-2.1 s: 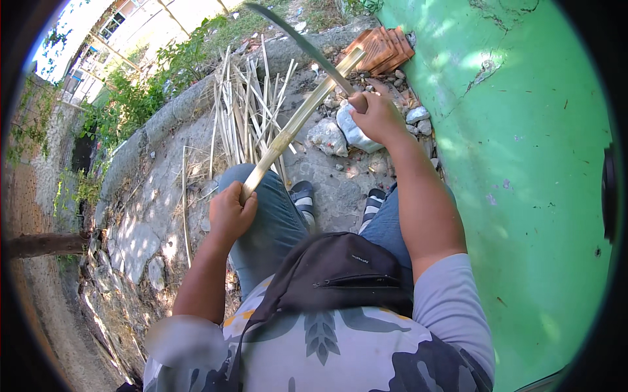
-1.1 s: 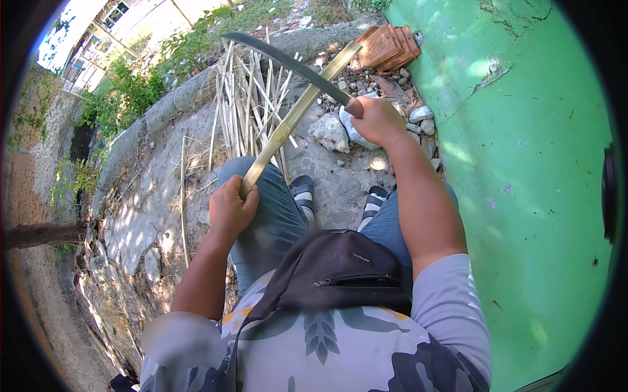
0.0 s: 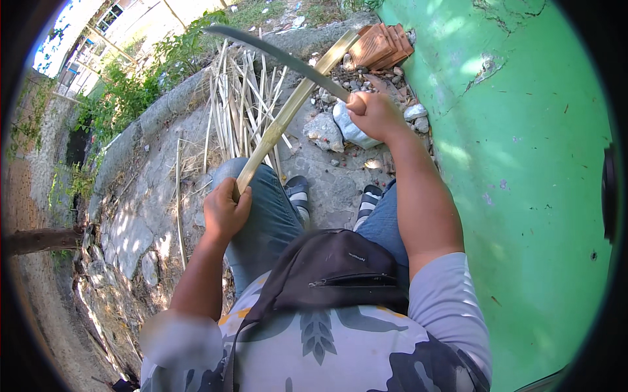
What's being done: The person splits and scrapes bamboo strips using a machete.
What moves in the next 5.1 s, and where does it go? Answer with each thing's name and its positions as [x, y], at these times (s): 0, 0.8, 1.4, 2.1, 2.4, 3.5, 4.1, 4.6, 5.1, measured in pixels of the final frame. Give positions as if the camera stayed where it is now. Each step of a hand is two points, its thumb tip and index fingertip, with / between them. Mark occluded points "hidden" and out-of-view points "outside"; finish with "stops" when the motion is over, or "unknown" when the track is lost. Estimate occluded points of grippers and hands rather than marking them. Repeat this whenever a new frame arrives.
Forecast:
machete: [296, 65] [411, 29] [272, 51] [260, 113] [258, 113] [269, 119] [274, 113] [268, 118] [270, 106]
bamboo strip: [287, 114] [254, 114] [255, 129] [277, 135] [278, 135] [285, 141] [284, 138] [284, 139] [264, 132]
left hand: [247, 189]/[236, 195] [245, 185]/[238, 189] [255, 180]/[255, 174] [269, 188]/[254, 185] [269, 188]/[255, 184] [263, 177]/[254, 185] [261, 178]/[254, 183] [260, 179]/[254, 184] [241, 173]/[236, 176]
right hand: [353, 109]/[356, 106] [383, 76]/[390, 88] [340, 105]/[349, 100] [323, 133]/[327, 126] [320, 135]/[323, 130] [330, 138]/[329, 134] [333, 136]/[331, 131] [337, 139]/[334, 132] [318, 137]/[331, 123]

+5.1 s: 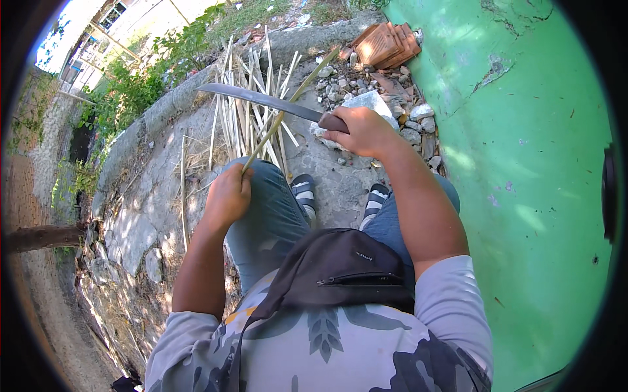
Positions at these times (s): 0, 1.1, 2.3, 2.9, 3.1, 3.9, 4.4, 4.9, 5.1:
machete: [280, 104] [262, 113] [284, 67] [273, 93] [305, 61] [298, 59] [304, 45] [321, 39] [290, 66]
bamboo strip: [273, 129] [262, 126] [270, 118] [268, 120] [277, 123] [279, 116] stops
right hand: [328, 136]/[340, 121] [315, 128]/[334, 124] [327, 108]/[345, 112] [323, 115]/[345, 115] [338, 102]/[358, 107] [343, 106]/[365, 109] [346, 102]/[364, 104] [352, 95]/[364, 99] [340, 106]/[357, 107]

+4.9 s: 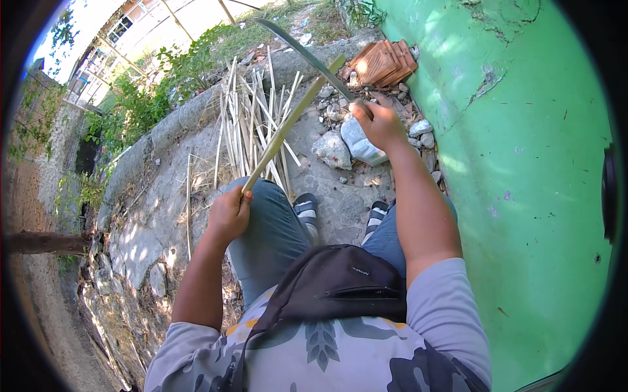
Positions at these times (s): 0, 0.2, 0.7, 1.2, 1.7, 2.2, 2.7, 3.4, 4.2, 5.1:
machete: [314, 61] [286, 88] [306, 61] [352, 44] [269, 86] [276, 96] [253, 132] [272, 107] [261, 130] [266, 133]
bamboo strip: [279, 137] [278, 134] [287, 135] [284, 135] [273, 123] [270, 139] [271, 149] [274, 149] [273, 157] [276, 160]
left hand: [249, 191]/[245, 196] [250, 190]/[245, 195] [251, 193]/[245, 196] [252, 194]/[246, 196] [248, 184]/[244, 184] [260, 187]/[249, 193] [262, 186]/[252, 195] [263, 186]/[257, 194] [272, 183]/[265, 193] [276, 181]/[270, 191]
right hand: [345, 115]/[358, 117] [334, 126]/[352, 126] [348, 111]/[363, 119] [367, 96]/[371, 113] [328, 127]/[345, 126] [322, 136]/[344, 133] [304, 158]/[327, 149] [315, 141]/[338, 137] [307, 151]/[331, 142] [308, 156]/[330, 149]

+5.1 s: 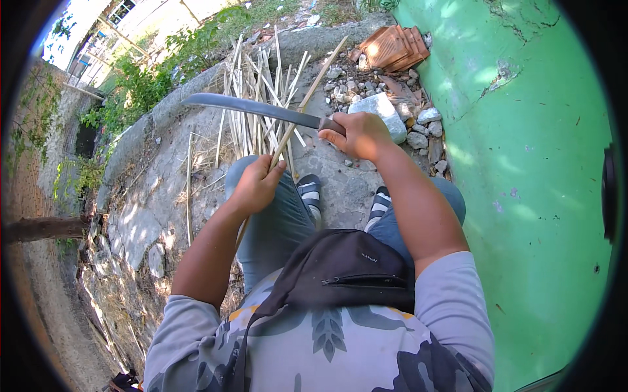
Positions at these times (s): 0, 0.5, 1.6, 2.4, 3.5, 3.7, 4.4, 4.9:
machete: [275, 112] [278, 106] [264, 132] [287, 87] [262, 119] [272, 100] [273, 95] [264, 108]
left hand: [283, 162]/[276, 172] [286, 164]/[279, 171] [286, 165]/[276, 173] [283, 163]/[278, 171] [286, 182]/[274, 171] stops
right hand: [317, 138]/[341, 132] [321, 133]/[344, 131] [311, 146]/[335, 138] [327, 122]/[346, 126] [314, 140]/[336, 135] [324, 131]/[341, 128] [316, 132]/[337, 130] [313, 135]/[329, 133]

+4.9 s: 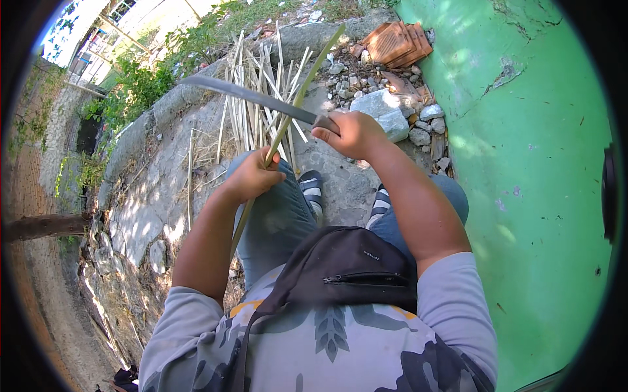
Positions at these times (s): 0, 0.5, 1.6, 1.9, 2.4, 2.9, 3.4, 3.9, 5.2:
machete: [268, 102] [263, 106] [293, 78] [276, 102] [291, 83] [297, 76] [325, 43] [332, 10] [347, 17]
bamboo strip: [279, 136] [279, 135] [287, 137] [285, 135] [288, 136] [288, 137] [285, 132] [270, 121] [236, 139]
left hand: [284, 178]/[277, 165] [283, 178]/[276, 164] [286, 178]/[280, 166] [285, 178]/[279, 164] [285, 179]/[281, 165] [286, 179]/[280, 165] [285, 158]/[282, 164] [265, 141]/[275, 148] [198, 152]/[208, 133]
right hand: [317, 129]/[334, 128] [311, 135]/[334, 132] [328, 116]/[344, 121] [318, 134]/[341, 130] [325, 123]/[347, 121] [331, 116]/[348, 118] [356, 92]/[364, 100] [350, 91]/[363, 97] [342, 89]/[342, 93]

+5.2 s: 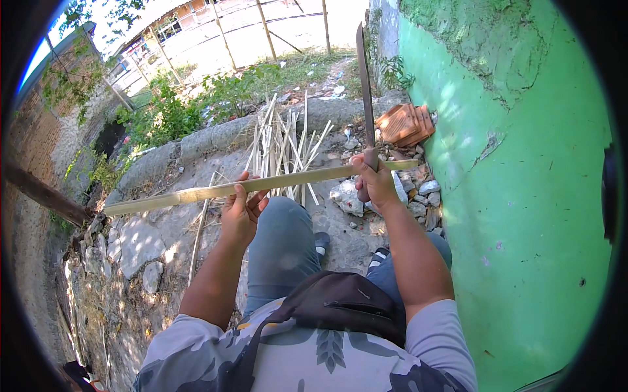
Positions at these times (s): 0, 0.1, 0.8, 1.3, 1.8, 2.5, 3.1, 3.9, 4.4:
machete: [367, 103] [370, 102] [349, 116] [346, 131] [343, 121] [321, 144] [310, 159] [323, 143] [312, 155]
bamboo strip: [270, 182] [268, 181] [254, 190] [298, 212] [304, 209] [311, 182] [325, 182] [319, 177] [320, 179]
left hand: [236, 185]/[247, 173] [239, 182]/[249, 170] [243, 190]/[255, 179] [278, 259]/[274, 241] [260, 248]/[250, 247] [286, 227]/[277, 234] [288, 232]/[276, 238] [290, 242]/[275, 239] [292, 254]/[278, 244]
right hand: [357, 159]/[356, 162] [360, 159]/[359, 158] [358, 170]/[357, 169] [357, 175]/[361, 177] [363, 172]/[366, 165] [360, 190]/[368, 182] [352, 192]/[359, 188] [354, 185]/[359, 182] [352, 193]/[354, 187]

